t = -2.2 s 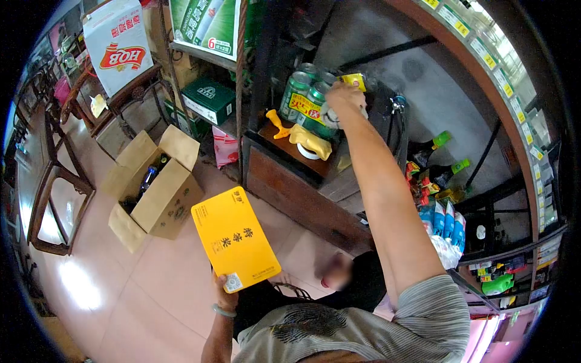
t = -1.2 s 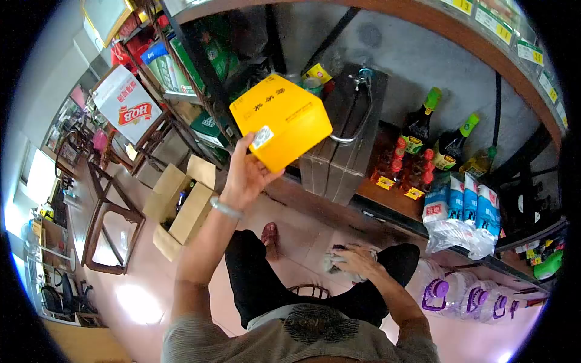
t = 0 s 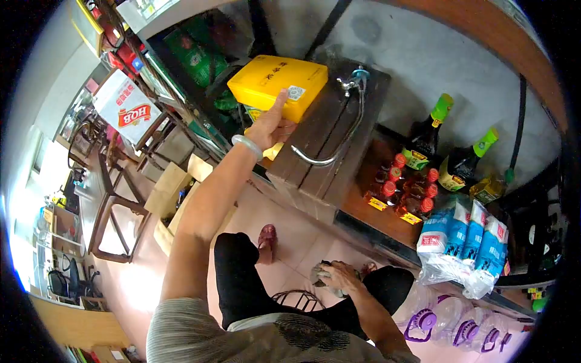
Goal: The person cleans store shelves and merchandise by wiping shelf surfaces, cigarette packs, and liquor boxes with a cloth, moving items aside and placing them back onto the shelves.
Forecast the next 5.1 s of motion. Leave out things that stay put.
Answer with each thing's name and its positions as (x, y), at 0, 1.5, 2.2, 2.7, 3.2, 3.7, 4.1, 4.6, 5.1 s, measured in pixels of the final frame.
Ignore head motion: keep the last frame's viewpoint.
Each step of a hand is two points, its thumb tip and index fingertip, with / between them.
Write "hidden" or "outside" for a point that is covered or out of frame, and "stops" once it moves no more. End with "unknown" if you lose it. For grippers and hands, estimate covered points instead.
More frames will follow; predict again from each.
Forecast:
gray striped cleaning cloth: (327, 278) (331, 271) (312, 285) (201, 279) (280, 270) (296, 287) (327, 288) (322, 284) (300, 268)
clear plastic bag with yellow label: hidden (294, 39) (176, 157) (195, 237) (247, 281) (265, 266) (252, 275) (243, 260) (198, 249)
left hand: (284, 92)/(293, 108) (271, 27)/(265, 25) (143, 196)/(136, 183) (163, 257)/(162, 245) (208, 266)/(213, 252) (214, 258)/(219, 242) (204, 257)/(212, 251) (204, 247)/(219, 244) (156, 238)/(168, 229)
right hand: (321, 278)/(319, 266) (323, 271)/(324, 259) (316, 288)/(317, 275) (225, 307)/(217, 288) (276, 273)/(286, 259) (310, 265)/(317, 241) (343, 274)/(330, 260) (325, 270)/(328, 264) (298, 278)/(307, 264)

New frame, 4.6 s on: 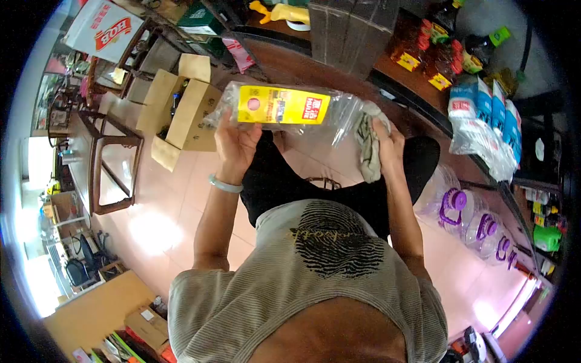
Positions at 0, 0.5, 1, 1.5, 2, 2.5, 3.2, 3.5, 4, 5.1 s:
gray striped cleaning cloth: (370, 139) (349, 115) (371, 136) (370, 140) (366, 140) stops
clear plastic bag with yellow label: (283, 108) (238, 74) outside outside outside outside outside outside outside outside
left hand: (227, 110)/(245, 104) (168, 93)/(185, 77) outside outside outside outside outside outside unknown
right hand: (375, 118)/(371, 116) (347, 128)/(356, 110) (364, 135)/(370, 122) (361, 140)/(364, 124) (358, 140)/(361, 124) (361, 139)/(364, 126) (361, 137)/(365, 124) (363, 136)/(366, 124) (362, 139)/(364, 126) (359, 138)/(361, 123)

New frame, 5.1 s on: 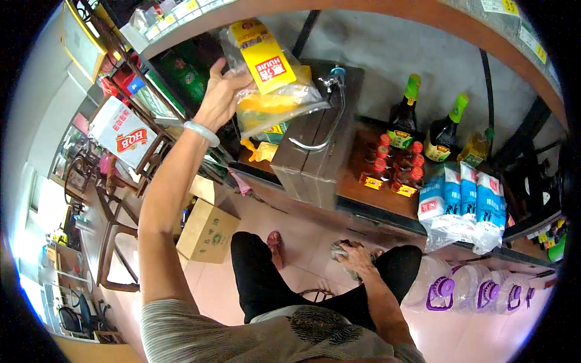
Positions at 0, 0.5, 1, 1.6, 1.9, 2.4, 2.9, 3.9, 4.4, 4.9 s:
clear plastic bag with yellow label: (268, 73) (226, 105) (241, 120) (261, 59) (257, 40) (245, 46) (255, 38) hidden hidden hidden
left hand: (251, 74)/(243, 57) (214, 116)/(207, 96) (195, 119)/(200, 111) (251, 69)/(248, 52) (263, 53)/(255, 44) (257, 74)/(250, 67) (266, 36)/(253, 31) (245, 105)/(235, 102) (265, 110)/(259, 83) (270, 101)/(263, 87)

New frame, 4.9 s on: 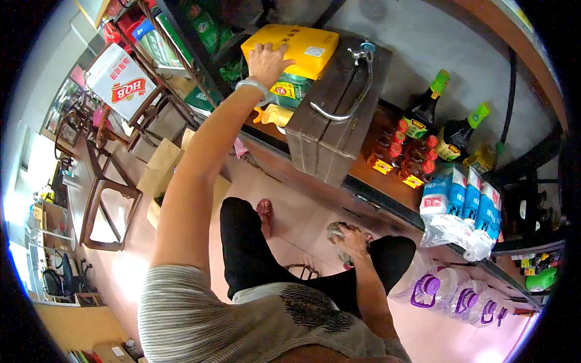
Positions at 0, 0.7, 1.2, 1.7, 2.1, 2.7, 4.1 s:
yellow gift box: (292, 50) (301, 58) stops
gray striped cleaning cloth: (340, 237) (337, 243) (328, 245) (337, 242) (341, 213) (254, 207) (322, 196)
left hand: (291, 62)/(286, 45) (240, 148)/(237, 142) (290, 233)/(293, 236) (286, 240)/(287, 241) (285, 240)/(285, 241) (279, 240)/(283, 244) (282, 238)/(283, 239)
right hand: (334, 239)/(339, 225) (333, 237)/(338, 229) (338, 226)/(329, 231) (352, 232)/(353, 236) (338, 204)/(348, 206) (249, 202)/(254, 196) (330, 207)/(336, 194)

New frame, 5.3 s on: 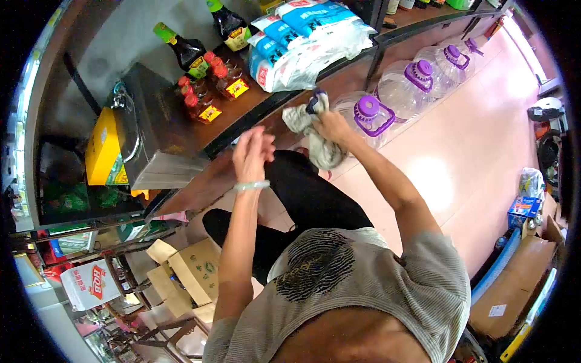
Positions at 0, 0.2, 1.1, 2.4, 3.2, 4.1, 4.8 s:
gray striped cleaning cloth: (311, 130) (344, 154) (406, 175) (401, 188) (373, 177) (267, 214) (186, 231)
left hand: (260, 133)/(265, 132) (304, 100)/(306, 105) (289, 79)/(285, 79) (264, 85)/(273, 88) unknown
right hand: (315, 123)/(321, 121) (338, 141)/(344, 140) (410, 165)/(406, 160) (401, 177)/(401, 172) (377, 164)/(377, 164) (320, 132)/(311, 131) (180, 205)/(189, 214)

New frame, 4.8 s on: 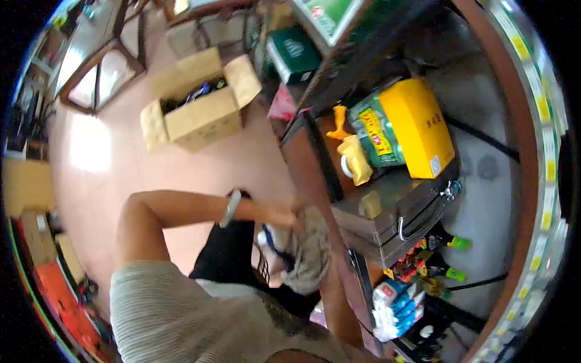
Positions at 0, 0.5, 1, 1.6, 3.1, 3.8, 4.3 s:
gray striped cleaning cloth: (301, 249) (125, 130) (129, 119) (126, 21) hidden outside outside
left hand: (302, 232)/(310, 212) (92, 102)/(119, 117) (99, 124)/(108, 125) outside outside outside outside/(225, 359)
right hand: (327, 241)/(312, 237) (147, 72)/(129, 86) (163, 79)/(147, 104) (161, 37)/(161, 48) unknown

